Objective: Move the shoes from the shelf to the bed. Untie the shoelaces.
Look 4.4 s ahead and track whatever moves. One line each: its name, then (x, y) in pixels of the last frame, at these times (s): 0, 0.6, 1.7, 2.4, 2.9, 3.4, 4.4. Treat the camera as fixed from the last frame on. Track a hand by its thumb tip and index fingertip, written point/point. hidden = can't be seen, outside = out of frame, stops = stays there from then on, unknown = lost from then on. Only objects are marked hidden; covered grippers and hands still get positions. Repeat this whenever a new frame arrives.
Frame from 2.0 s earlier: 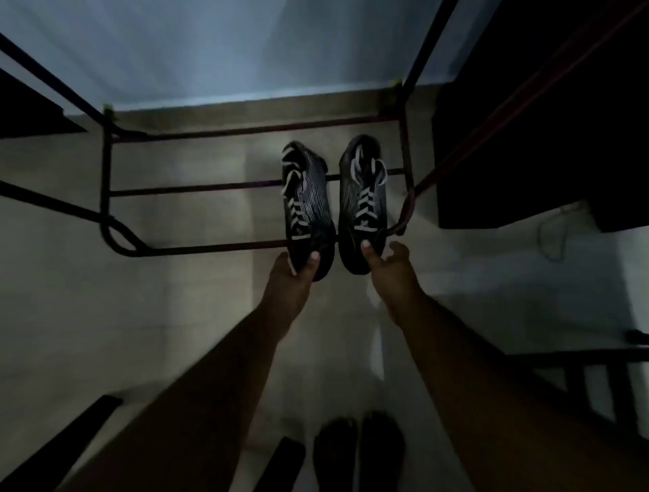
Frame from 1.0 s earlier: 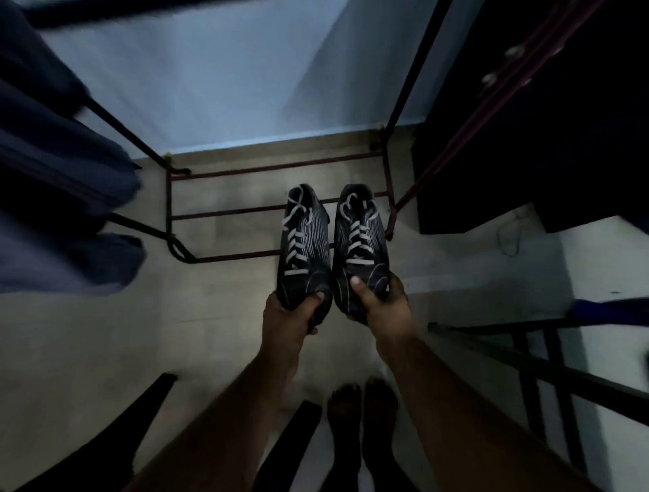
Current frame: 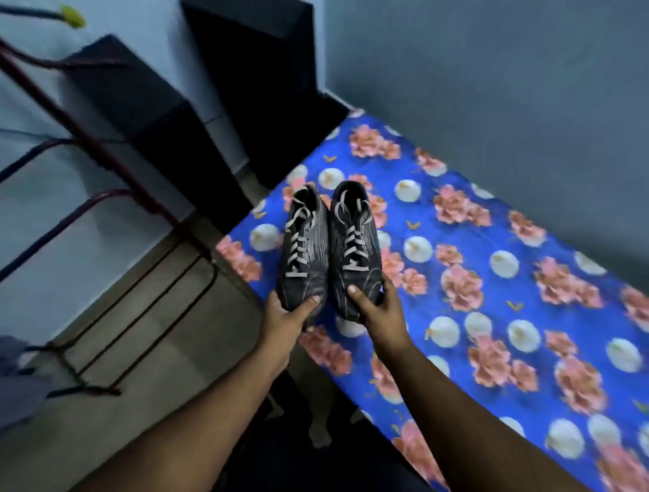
black striped shoe: (303, 254) (423, 270) (424, 273) (417, 285) (418, 243) (421, 215) (417, 221)
black striped shoe: (356, 251) (464, 286) (460, 293) (453, 303) (453, 303) (453, 304) (470, 331)
grey shoelace: (355, 238) (461, 281) (469, 286) (466, 296) (467, 293) (468, 293) (486, 324)
left hand: (316, 302)/(300, 287) (417, 315)/(405, 290) (413, 308)/(408, 252) (420, 328)/(411, 263) (413, 273)/(415, 229) (421, 233)/(409, 197) (489, 315)/(487, 295)
right hand: (350, 290)/(365, 273) (452, 319)/(465, 308) (446, 321)/(478, 304) (444, 319)/(477, 301) (450, 310)/(479, 290) (455, 312)/(480, 291) (508, 321)/(511, 324)

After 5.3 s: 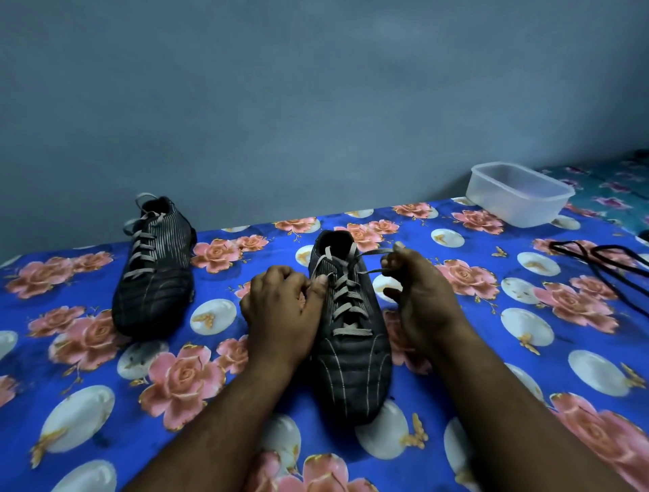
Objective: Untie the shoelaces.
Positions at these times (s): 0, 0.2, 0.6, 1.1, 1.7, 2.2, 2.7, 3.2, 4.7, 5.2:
left hand: (324, 279)/(311, 297) (311, 266)/(304, 290) (263, 250)/(264, 289) (289, 269)/(280, 273) (336, 290)/(332, 265) (341, 294)/(328, 259) (342, 292)/(329, 260) (340, 296)/(336, 257) stops
right hand: (394, 249)/(391, 267) (419, 238)/(418, 253) (475, 224)/(469, 234) (431, 265)/(465, 258) (353, 287)/(355, 281) (359, 281)/(354, 290) (360, 282)/(357, 288) (360, 283)/(357, 288) (354, 283)/(363, 284) (379, 279)/(384, 281)

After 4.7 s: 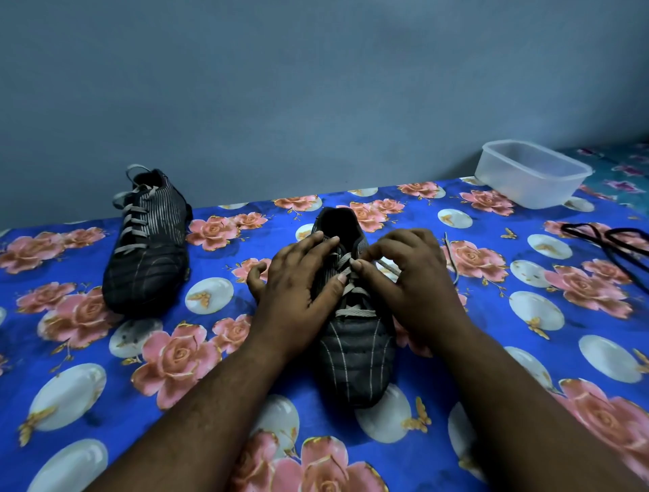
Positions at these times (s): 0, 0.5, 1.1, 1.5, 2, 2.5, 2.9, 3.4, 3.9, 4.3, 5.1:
left hand: (342, 275)/(336, 236) (340, 277)/(336, 236) (340, 277)/(336, 236) (341, 276)/(335, 236) (341, 277)/(335, 237) (341, 277)/(337, 238) (341, 277)/(337, 238) (341, 277)/(338, 236) (343, 277)/(340, 237) (345, 278)/(340, 238) (342, 263)/(342, 258)
right hand: (357, 262)/(366, 263) (383, 258)/(388, 261) (386, 264)/(397, 270) (357, 262)/(365, 263) (380, 250)/(386, 251) (418, 233)/(420, 245) (356, 257)/(366, 260) (375, 256)/(382, 263) (358, 265)/(367, 280) (418, 239)/(425, 257) (372, 259)/(351, 234)

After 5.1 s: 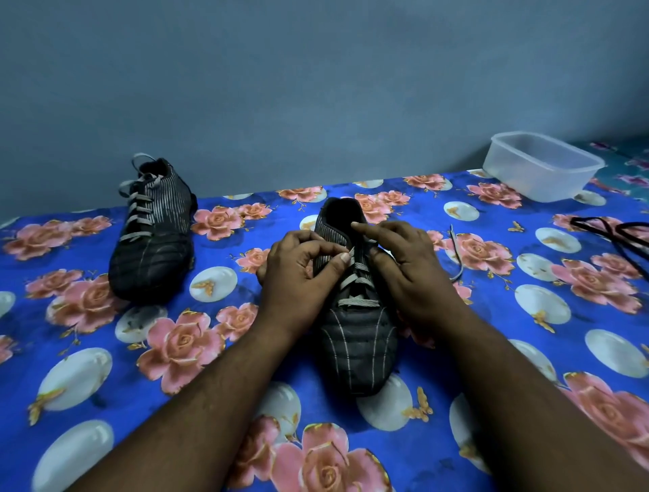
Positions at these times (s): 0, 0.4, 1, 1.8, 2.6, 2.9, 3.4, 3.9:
left hand: (346, 253)/(346, 248) (325, 250)/(327, 256) (312, 250)/(314, 264) (311, 247)/(316, 239) (292, 228)/(292, 223) (334, 249)/(332, 247) (308, 233)/(294, 208) (311, 242)/(311, 246)

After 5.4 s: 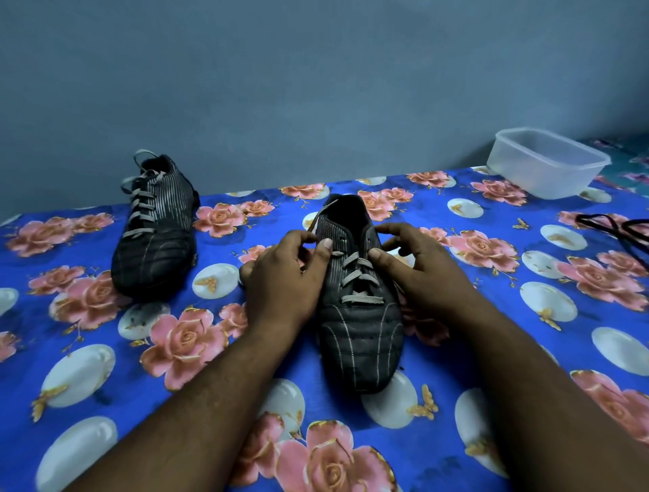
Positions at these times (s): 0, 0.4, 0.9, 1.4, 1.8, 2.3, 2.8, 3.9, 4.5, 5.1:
grey shoelace: (357, 273) (358, 273) (357, 266) (362, 264) (358, 264) (362, 264) (361, 264) (367, 261) (362, 264) (366, 261)
left hand: (326, 238)/(316, 241) (326, 231)/(318, 257) (346, 252)/(334, 224) (356, 267)/(336, 218) stops
right hand: (372, 251)/(371, 229) (371, 248)/(375, 234) (363, 252)/(370, 243) (375, 256)/(373, 261) (358, 255)/(369, 257) (385, 255)/(385, 257) (365, 253)/(371, 257) (389, 231)/(399, 238) (363, 247)/(374, 247) (401, 222)/(404, 214)

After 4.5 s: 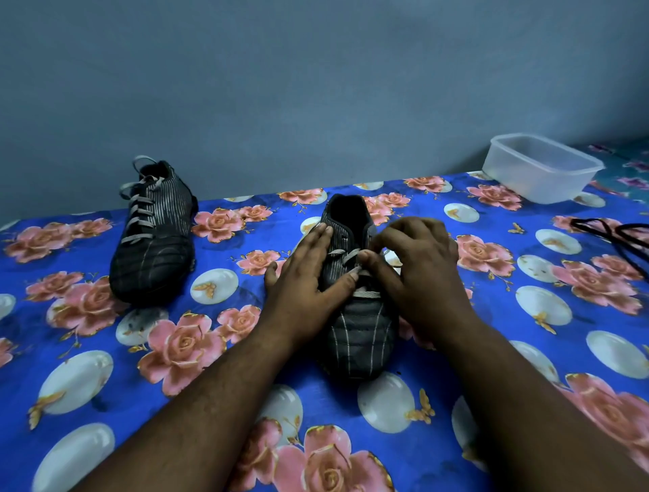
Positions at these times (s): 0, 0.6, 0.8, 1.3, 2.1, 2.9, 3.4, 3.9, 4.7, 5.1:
left hand: (354, 272)/(333, 224) (353, 274)/(332, 224) (354, 274)/(333, 225) (357, 273)/(333, 223) (353, 274)/(332, 224) (353, 273)/(332, 224) (353, 275)/(332, 224) (354, 273)/(331, 224) (347, 260)/(347, 247) (328, 261)/(332, 261)
right hand: (360, 253)/(372, 252) (397, 227)/(400, 219) (362, 253)/(368, 250) (366, 249)/(372, 250) (370, 242)/(374, 248) (365, 247)/(374, 248) (428, 218)/(430, 219) (359, 252)/(373, 258) (383, 252)/(373, 216) (381, 256)/(368, 220)

